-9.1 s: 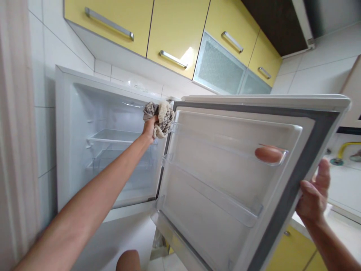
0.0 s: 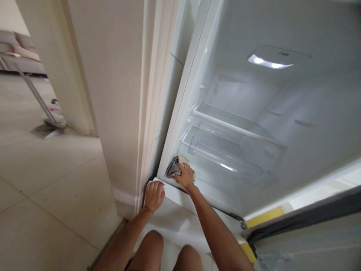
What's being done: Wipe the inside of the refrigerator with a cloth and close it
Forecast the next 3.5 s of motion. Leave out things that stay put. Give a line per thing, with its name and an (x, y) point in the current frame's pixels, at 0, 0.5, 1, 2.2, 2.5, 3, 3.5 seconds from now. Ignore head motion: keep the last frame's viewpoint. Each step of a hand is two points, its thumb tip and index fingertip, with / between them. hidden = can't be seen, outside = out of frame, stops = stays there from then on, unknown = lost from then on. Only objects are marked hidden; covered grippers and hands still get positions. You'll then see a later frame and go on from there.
gray and cream patterned cloth: (178, 167) (191, 180) (224, 181) hidden hidden hidden (180, 153)
left hand: (162, 188)/(164, 186) (162, 184)/(160, 173) (158, 168)/(157, 166) (156, 170)/(157, 168) (154, 171)/(155, 169) (154, 173)/(152, 171) (155, 171)/(155, 169)
right hand: (175, 175)/(176, 164) (193, 189)/(196, 175) (224, 186)/(230, 180) unknown

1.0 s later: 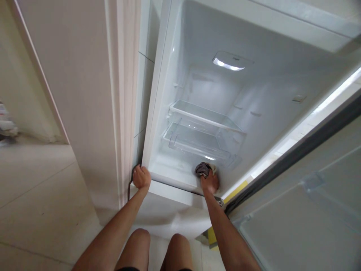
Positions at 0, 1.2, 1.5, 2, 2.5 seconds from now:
gray and cream patterned cloth: (204, 170) hidden hidden hidden (163, 150)
left hand: (141, 167)/(140, 165) (139, 169)/(140, 168) (137, 171)/(138, 169) (137, 172)/(135, 171) (138, 170)/(138, 169)

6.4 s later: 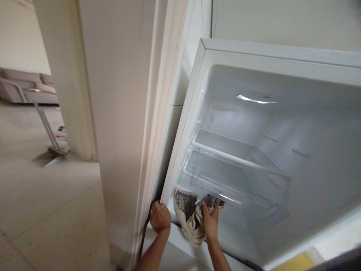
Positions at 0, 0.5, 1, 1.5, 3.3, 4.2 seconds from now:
gray and cream patterned cloth: (195, 215) (190, 213) (191, 212) (191, 213) (214, 259) (200, 227)
right hand: (203, 203)/(205, 200) (199, 208)/(200, 210) (203, 209)/(203, 212) (206, 209)/(204, 212) outside/(204, 243) outside/(228, 243)

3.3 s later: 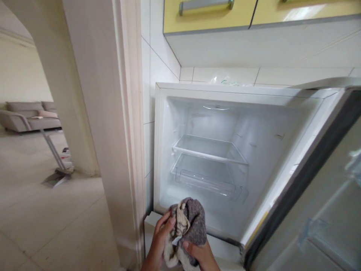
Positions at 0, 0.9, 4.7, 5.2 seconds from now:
gray and cream patterned cloth: (186, 230) (167, 203) (205, 144) (231, 153)
right hand: (185, 237)/(182, 222) (166, 241)/(173, 204) (209, 176)/(206, 182) (209, 177)/(205, 182)

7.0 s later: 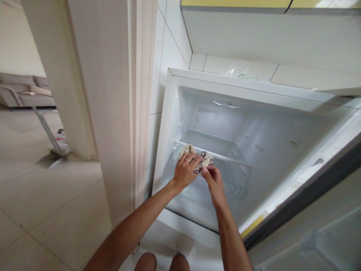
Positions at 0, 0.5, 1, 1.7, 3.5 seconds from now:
gray and cream patterned cloth: (196, 159) (214, 178) (203, 194) (186, 187) (193, 141)
left hand: (197, 164)/(201, 157) (216, 203)/(208, 168) (211, 221)/(198, 182) (197, 195)/(181, 183) (166, 160)/(157, 152)
right hand: (205, 169)/(205, 168) (213, 178)/(214, 170) (215, 191)/(207, 178) (199, 196)/(195, 182) (186, 139)/(187, 138)

